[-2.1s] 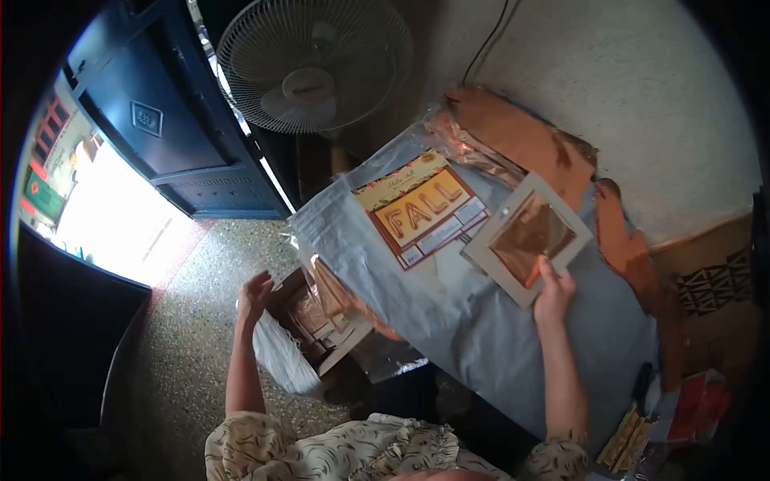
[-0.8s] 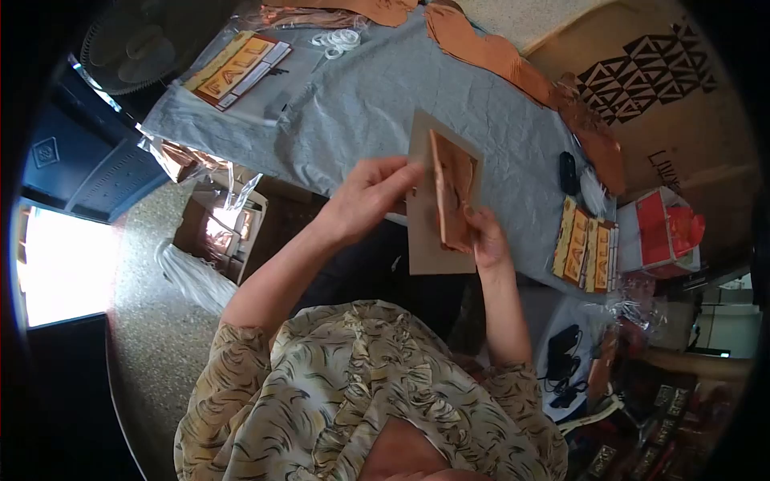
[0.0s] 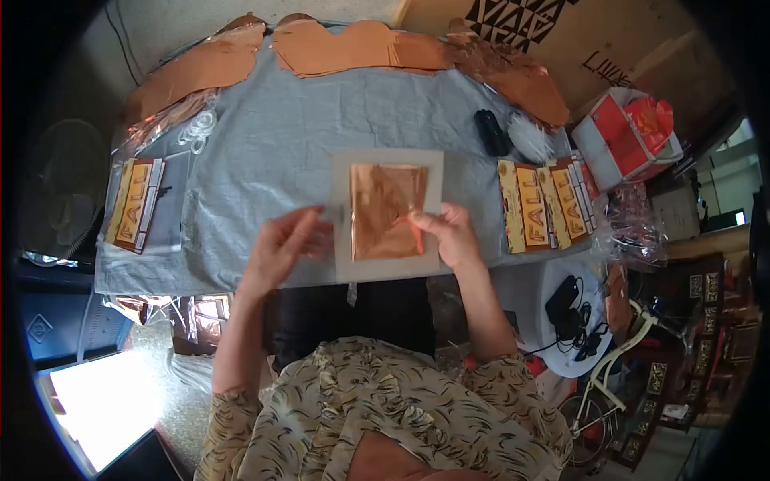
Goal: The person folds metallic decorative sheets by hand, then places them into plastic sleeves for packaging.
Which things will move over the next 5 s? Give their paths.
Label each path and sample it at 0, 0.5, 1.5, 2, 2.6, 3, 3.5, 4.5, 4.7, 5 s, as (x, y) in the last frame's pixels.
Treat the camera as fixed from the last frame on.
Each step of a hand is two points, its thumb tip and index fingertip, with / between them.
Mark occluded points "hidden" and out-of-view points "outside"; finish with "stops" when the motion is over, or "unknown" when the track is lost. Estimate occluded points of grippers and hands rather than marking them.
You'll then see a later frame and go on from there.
folded copper foil on cardboard backing card: (387, 212) (412, 190) (418, 196) (410, 200) (415, 205) (414, 205) (401, 203) (397, 205) (407, 207) (404, 205)
left hand: (311, 216)/(324, 214) (325, 220)/(317, 185) (401, 219)/(415, 195) (384, 216)/(388, 196) (400, 230)/(396, 214) (400, 239)/(404, 222) (384, 188)/(351, 153) (354, 202)/(365, 202) (370, 203)/(380, 200) (365, 208)/(364, 208)
right hand: (415, 219)/(409, 211) (437, 202)/(433, 194) (434, 211)/(430, 201) (428, 216)/(425, 203) (426, 225)/(421, 214) (427, 223)/(424, 218) (429, 215)/(424, 201) (426, 217)/(416, 208) (432, 223)/(416, 207) (431, 217)/(422, 204)

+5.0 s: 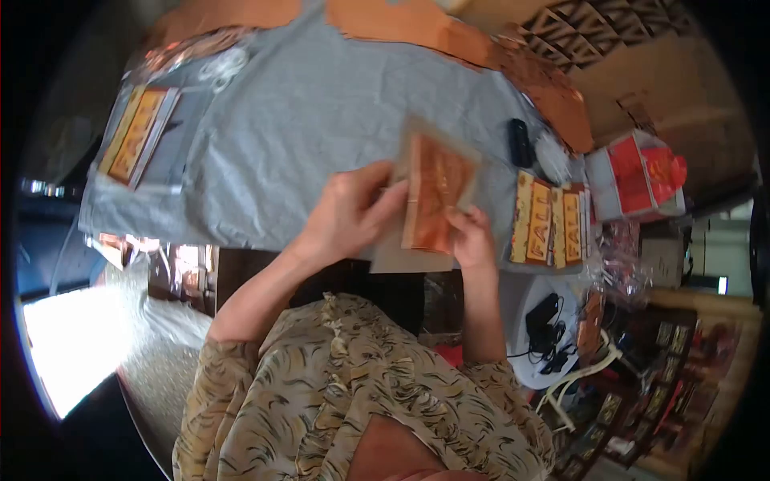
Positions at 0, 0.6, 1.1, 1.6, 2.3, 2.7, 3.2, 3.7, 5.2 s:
folded copper foil on cardboard backing card: (433, 196) (435, 195) (434, 194) (418, 194) (381, 170) (360, 167) (382, 183) (378, 193) (438, 185)
clear plastic sleeve with printed warning: hidden hidden hidden hidden hidden (145, 160) (150, 149) (168, 139) (296, 146)
left hand: (403, 192)/(398, 190) (539, 140)/(537, 137) (534, 120)/(534, 114) (426, 134)/(429, 129) (197, 210)/(200, 195) (174, 198)/(166, 185) (167, 189)/(166, 183) (127, 162)/(137, 163) (347, 200)/(350, 183)
right hand: (452, 213)/(445, 196) (454, 206)/(448, 201) (453, 208)/(447, 205) (446, 207)/(441, 199) (409, 187)/(408, 174) (386, 182)/(385, 169) (409, 199)/(408, 186) (405, 208)/(405, 203) (463, 202)/(462, 191)

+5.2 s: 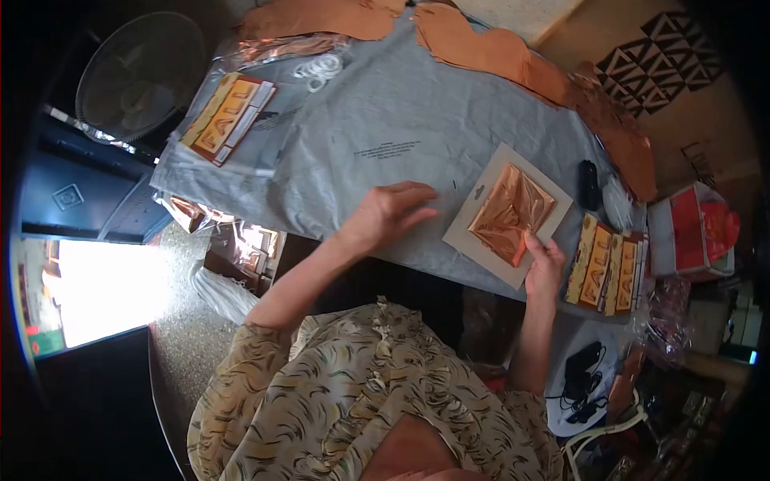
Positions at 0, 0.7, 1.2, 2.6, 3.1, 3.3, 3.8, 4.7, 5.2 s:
folded copper foil on cardboard backing card: (510, 215) (497, 234) (489, 235) (478, 215) (464, 209) (465, 211) (461, 209) (439, 201) (429, 194)
clear plastic sleeve with printed warning: (387, 156) (392, 160) (396, 160) (395, 185) (387, 181) (386, 182) (390, 178) (364, 177) (360, 174)
left hand: (428, 214)/(433, 200) (415, 208)/(408, 189) (408, 195)/(406, 191) (435, 219)/(422, 221) (433, 215)/(421, 211) (458, 220)/(457, 197) (432, 201)/(442, 161) (417, 218)/(422, 165) (426, 213)/(435, 163)
right hand: (530, 235)/(531, 225) (518, 251)/(516, 240) (513, 251)/(512, 243) (498, 228)/(497, 220) (487, 219)/(485, 215) (487, 219)/(484, 214) (486, 218)/(484, 214) (460, 208)/(458, 204) (449, 200)/(447, 196)

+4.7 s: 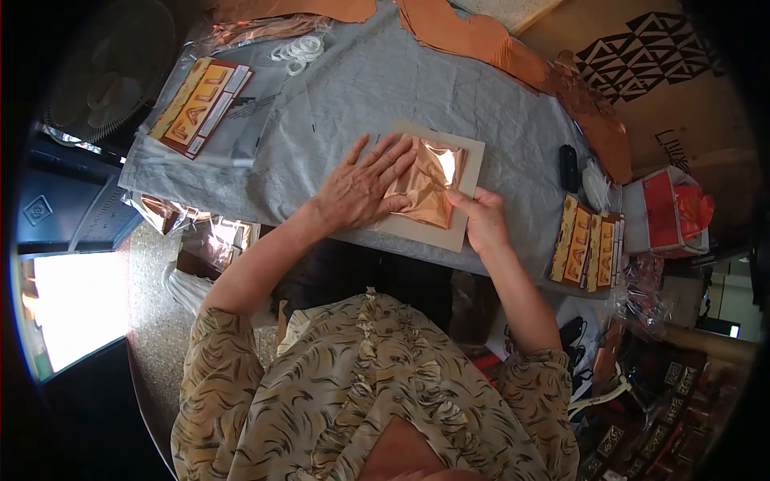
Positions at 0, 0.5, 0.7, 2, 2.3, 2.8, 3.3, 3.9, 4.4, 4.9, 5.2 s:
folded copper foil on cardboard backing card: (427, 185) (417, 179) (417, 177) (424, 180) (422, 175) (445, 160) (448, 166) (443, 171) stops
clear plastic sleeve with printed warning: (355, 162) (350, 159) (353, 160) (401, 162) (401, 160) (426, 147) (431, 160) (428, 165) stops
left hand: (409, 204)/(413, 150) (418, 198)/(426, 148) (437, 195)/(450, 150) (393, 161)/(428, 145) (410, 169)/(440, 157) (421, 163)/(449, 157) (395, 180)/(386, 131) (391, 206)/(406, 128) (387, 208)/(400, 123) unknown
right hand: (450, 192)/(446, 188) (438, 184)/(435, 181) (436, 185)/(432, 180) (457, 205)/(451, 194) (455, 199)/(447, 187) (473, 180)/(470, 170) (477, 177)/(473, 172) (482, 174)/(470, 169) (493, 180)/(482, 176) (486, 179)/(478, 177) (483, 179)/(475, 176)

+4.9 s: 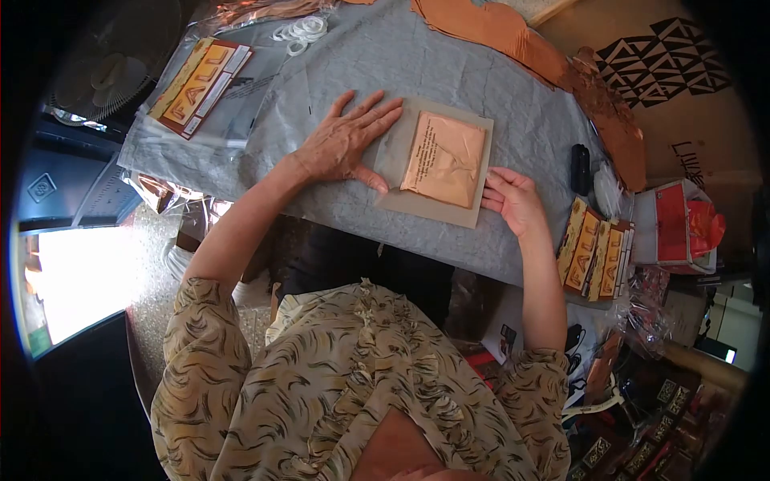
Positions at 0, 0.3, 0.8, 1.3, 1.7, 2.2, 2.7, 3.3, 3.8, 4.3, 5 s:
folded copper foil on cardboard backing card: (442, 161) (439, 160) (431, 165) (430, 162) (422, 173) (421, 165) (423, 176) (416, 184) (417, 179) (426, 196) (444, 239)
clear plastic sleeve with printed warning: (427, 156) (426, 156) (421, 162) (421, 161) (416, 178) (415, 172) (420, 181) (416, 187) (417, 180) (426, 198) (444, 238)
right hand: (490, 173)/(482, 170) (487, 173)/(479, 169) (478, 173)/(472, 170) (474, 171)/(471, 168) (472, 163)/(468, 154) (488, 129)/(502, 107) (495, 156)/(492, 148) (499, 153)/(488, 146) (501, 150)/(488, 146) (496, 160)/(501, 153) (510, 209)/(517, 215)

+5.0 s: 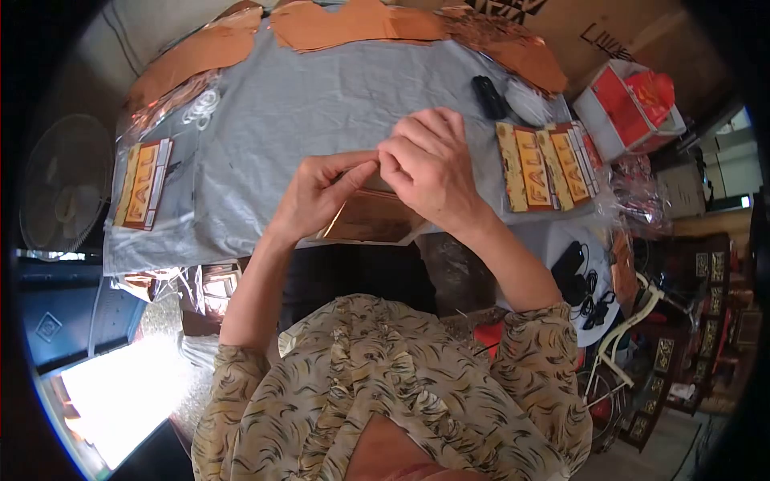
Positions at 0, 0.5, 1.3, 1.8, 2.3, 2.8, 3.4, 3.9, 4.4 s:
folded copper foil on cardboard backing card: (373, 213) (338, 188) (339, 177) stops
clear plastic sleeve with printed warning: (373, 213) (338, 188) (339, 175) (339, 175) (339, 175) (339, 175) (339, 178) stops
left hand: (370, 169)/(380, 159) (285, 127)/(299, 123) (307, 170)/(309, 143) (318, 183)/(318, 149) (314, 181)/(311, 145) (290, 140)/(286, 117) (287, 144)/(285, 138) (278, 149)/(288, 138) (278, 162)/(290, 144)
right hand: (388, 152)/(393, 152) (561, 182)/(552, 180) (471, 251)/(472, 238) (436, 268)/(435, 271) (342, 181)/(351, 137) (363, 136)/(362, 106) (374, 134)/(367, 101) (378, 128)/(370, 122) (357, 145)/(354, 121)

